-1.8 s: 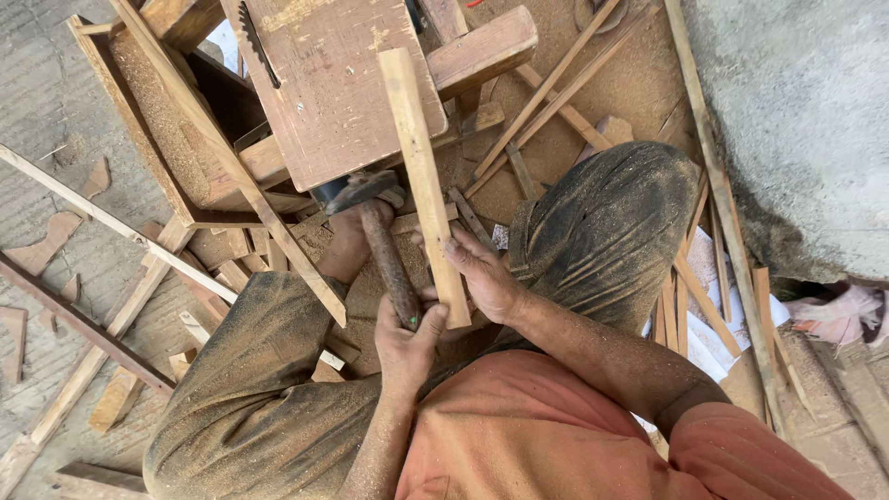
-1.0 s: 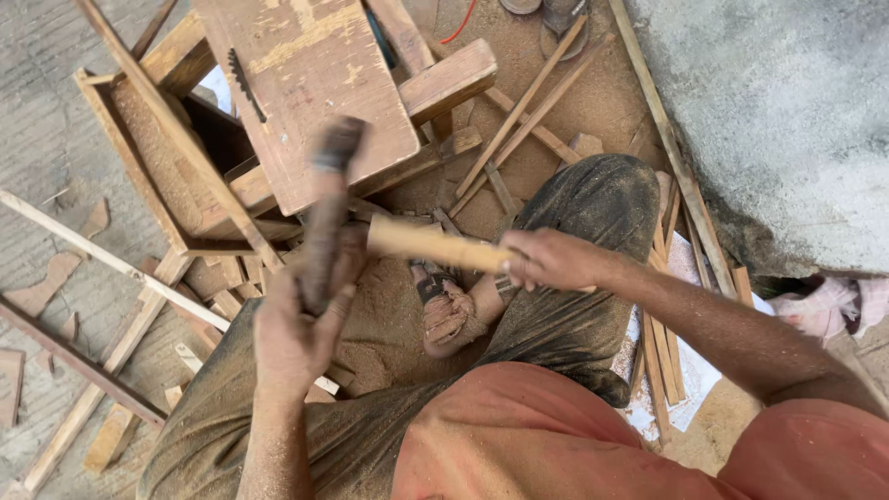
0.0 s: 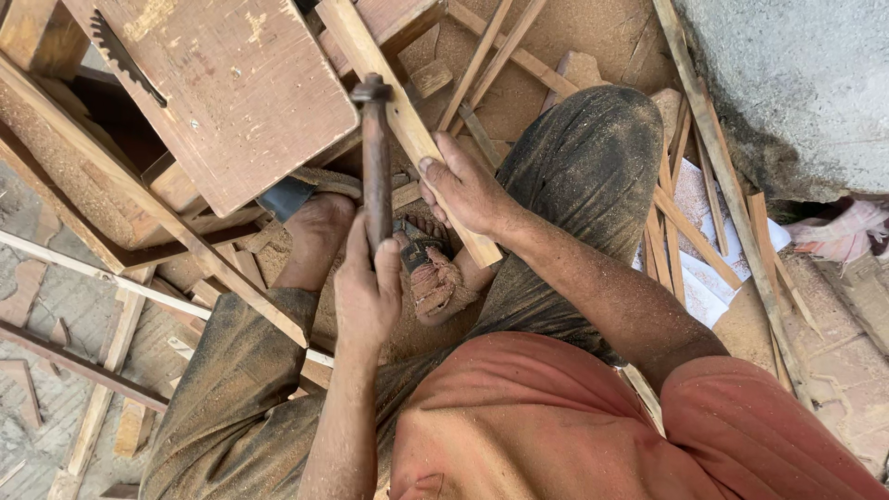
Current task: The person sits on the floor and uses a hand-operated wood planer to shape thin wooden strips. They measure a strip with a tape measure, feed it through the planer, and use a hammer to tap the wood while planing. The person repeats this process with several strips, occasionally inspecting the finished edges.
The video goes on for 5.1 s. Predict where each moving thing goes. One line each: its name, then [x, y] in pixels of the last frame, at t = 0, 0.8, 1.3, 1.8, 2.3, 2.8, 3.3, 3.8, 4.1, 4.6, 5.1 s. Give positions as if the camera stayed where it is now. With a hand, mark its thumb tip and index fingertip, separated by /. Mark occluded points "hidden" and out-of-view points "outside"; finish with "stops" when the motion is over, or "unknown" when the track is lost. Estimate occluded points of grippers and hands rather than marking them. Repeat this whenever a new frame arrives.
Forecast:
hammer with wooden handle: [375, 167] [385, 222] [373, 273] stops
short flat wooden batten: [407, 128] [401, 70] [361, 36] [321, 65] [305, 64] [245, 21] [215, 9] [220, 25] [227, 25] [225, 24] [218, 21]
long tan wooden strip with mitred end: [139, 194] [139, 194] [139, 194] [136, 190] [136, 245] [249, 228] [246, 219] [259, 219] [255, 219] [251, 223] [257, 218]
left hand: [388, 244]/[364, 207] [393, 275]/[378, 251] [334, 296]/[337, 304] [263, 245]/[259, 223] [287, 304]/[281, 274] [375, 341]/[371, 311] [385, 329]/[381, 300] [388, 317]/[394, 308] [390, 314]/[394, 300] [386, 312]/[390, 295] [379, 307]/[383, 286]
right hand: [424, 160]/[414, 150] [440, 146]/[426, 134] [403, 94]/[369, 39] [349, 111]/[339, 48] [338, 117]/[328, 47] [263, 64]/outside [228, 39]/outside [198, 12]/outside [208, 4]/outside [206, 4]/outside [234, 32]/outside

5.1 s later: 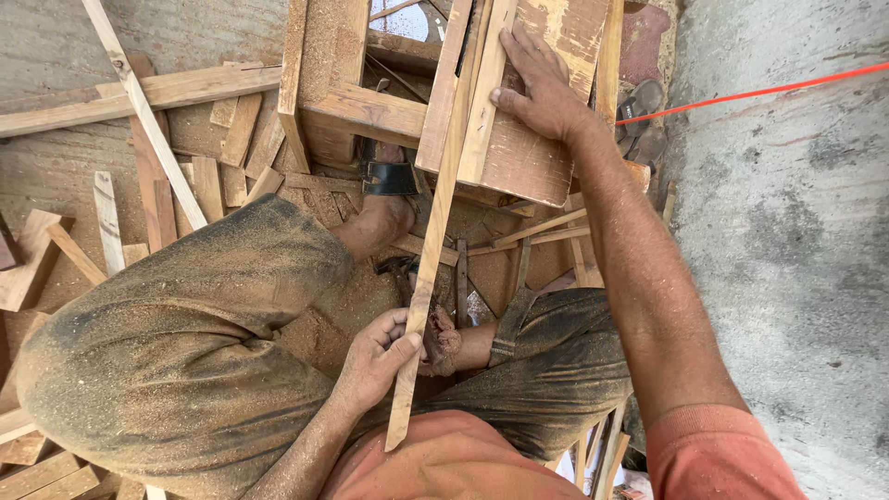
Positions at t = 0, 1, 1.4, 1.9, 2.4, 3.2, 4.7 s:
hammer with wooden handle: [407, 289] [407, 289] [407, 289] [407, 289] [407, 289] [407, 289] [417, 333]
short flat wooden batten: [488, 81] [486, 79] [489, 80] [492, 76] [490, 74] [492, 73] [464, 136]
long tan wooden strip with mitred end: [440, 208] [441, 204] [443, 199] [440, 198] [434, 199] [438, 194] [467, 204]
left hand: [416, 337]/[422, 322] [418, 330]/[424, 321] [420, 327]/[428, 312] [422, 328]/[428, 311] [416, 320]/[422, 305] [424, 327]/[430, 314] [412, 304]/[399, 290]
right hand: [492, 96]/[506, 30] [493, 123]/[504, 34] [497, 124]/[506, 32] [498, 129]/[507, 28] [495, 132]/[509, 29] [500, 131]/[507, 28] [489, 132]/[517, 90]

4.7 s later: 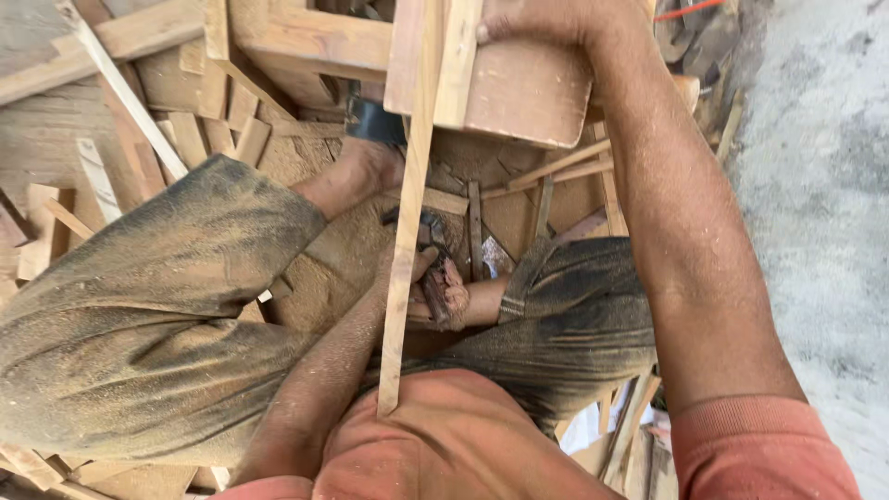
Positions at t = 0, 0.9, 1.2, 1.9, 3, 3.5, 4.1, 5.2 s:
hammer with wooden handle: [431, 278] [315, 198] [329, 150] [271, 54] [245, 65] stops
short flat wooden batten: [458, 49] [457, 12] [456, 10] outside outside outside outside outside
long tan wooden strip with mitred end: [414, 174] [414, 174] [414, 174] [414, 174] [402, 127] [406, 136] [405, 130] [412, 123]
left hand: [422, 249]/[410, 234] [333, 199]/[273, 95] [363, 190]/[342, 161] [297, 134]/[246, 66] [398, 203]/[375, 153] [395, 205]/[394, 168] [394, 201]/[394, 169] [374, 192]/[365, 159]
right hand: [487, 40]/outside [477, 46]/outside [477, 48]/outside [464, 23]/outside [457, 17]/outside [460, 51]/outside [467, 54]/outside [470, 45]/outside

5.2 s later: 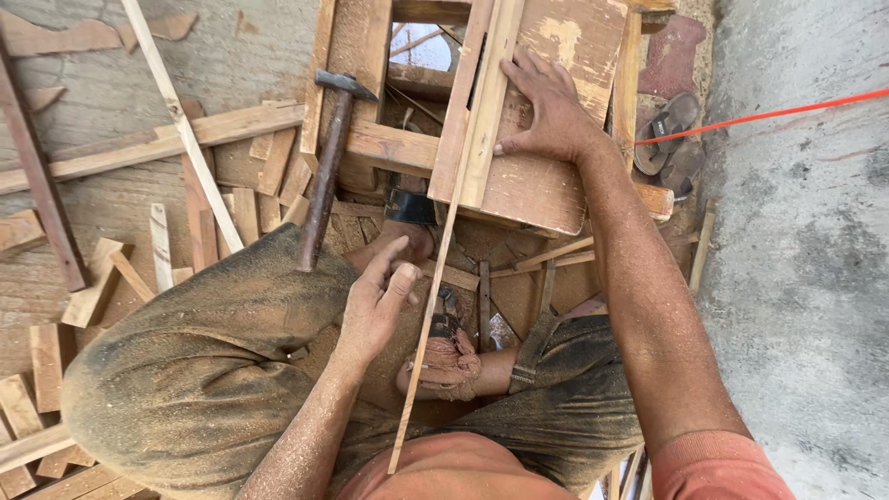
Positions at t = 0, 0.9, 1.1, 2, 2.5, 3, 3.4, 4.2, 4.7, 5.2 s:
hammer with wooden handle: [328, 167] [328, 167] [328, 167] [390, 102] [467, 74] [460, 37] [453, 29] [459, 61] [448, 122] [441, 204]
short flat wooden batten: [492, 100] [493, 104] [493, 103] [486, 109] [482, 113] stops
left hand: [411, 270]/[403, 242] [423, 277]/[415, 249] [421, 272]/[408, 244] [388, 181]/[382, 168] [455, 102]/[454, 74] [453, 61]/[452, 18] [449, 57]/[450, 18] [450, 93]/[441, 40] [409, 196]/[402, 148] [409, 266]/[396, 215]
right hand: [493, 162]/[505, 58] [499, 165]/[505, 59] [499, 165]/[505, 59] [479, 170]/[478, 83] stops

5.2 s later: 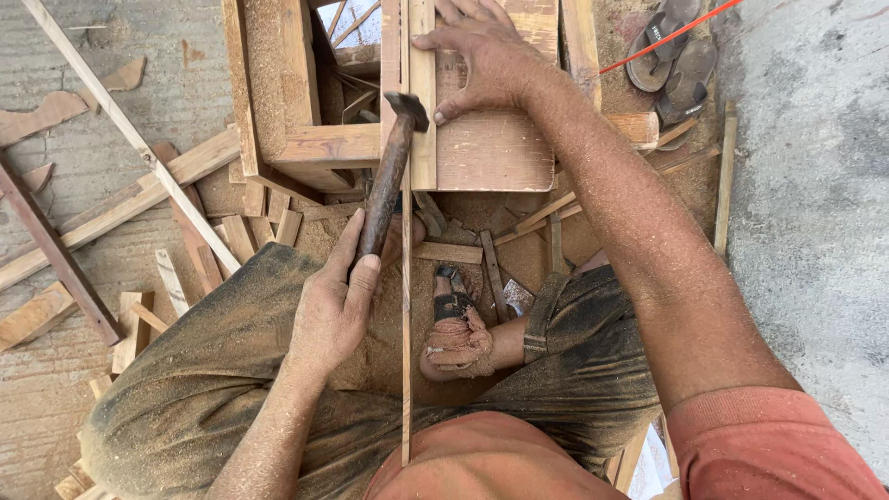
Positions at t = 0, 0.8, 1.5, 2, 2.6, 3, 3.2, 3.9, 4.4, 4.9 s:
hammer with wooden handle: [386, 187] [382, 184] [216, 129] [213, 138] stops
short flat wooden batten: [422, 81] [422, 82] [422, 52] [414, 58] stops
long tan wooden strip with mitred end: [406, 208] [406, 208] [406, 208] [408, 215] [414, 209] [406, 234] [406, 220] [409, 148] [408, 133] [244, 388]
left hand: [373, 259]/[351, 209] [356, 256]/[334, 201] [203, 213]/[155, 184] [422, 301]/[412, 260] [430, 320]/[416, 283] [433, 338]/[420, 296] [433, 313]/[424, 270] [436, 227]/[427, 197] [438, 229]/[426, 203] [361, 487]/[331, 409]
right hand: [445, 135]/[418, 40] [439, 133]/[418, 42] [440, 121]/[419, 23] [442, 127]/[428, 8] [442, 123]/[432, 7] [451, 114]/[440, 0] [454, 116]/outside [451, 120]/[438, 5] [455, 106]/[439, 3] [456, 91]/outside

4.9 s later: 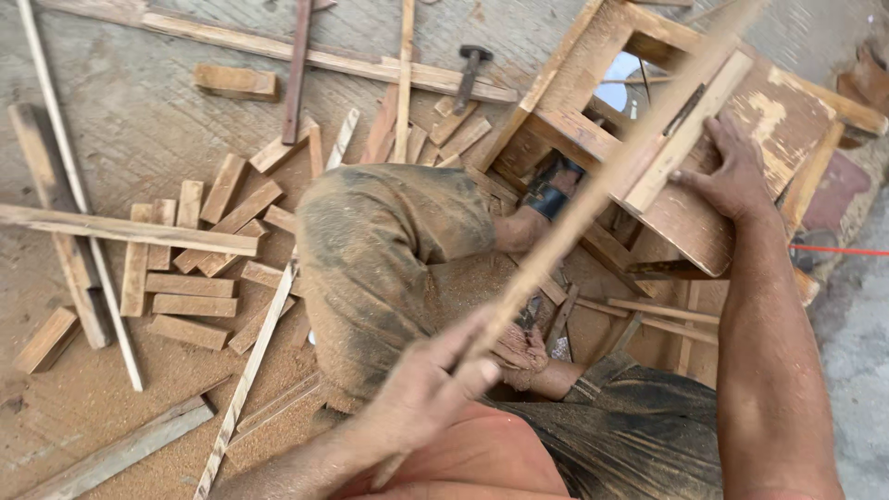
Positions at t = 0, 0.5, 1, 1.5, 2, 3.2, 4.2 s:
long tan wooden strip with mitred end: [576, 222] [148, 186] [176, 200] stops
long pale wooden strip with knot: [406, 62] [406, 62] [406, 62] [406, 62] [404, 61] [374, 77] [388, 81]
left hand: [495, 367]/[497, 302] [195, 275]/[165, 256] [382, 207]/[356, 191] [416, 208]/[385, 180] [517, 222]/[517, 217] [550, 237]/[541, 228] [562, 244]/[552, 232]
right hand: [668, 179]/[707, 119] [711, 253]/[752, 206] [707, 277]/[750, 226] [704, 271]/[744, 229] [620, 295]/[623, 287] [740, 152]/[721, 139] [759, 149]/[734, 142]

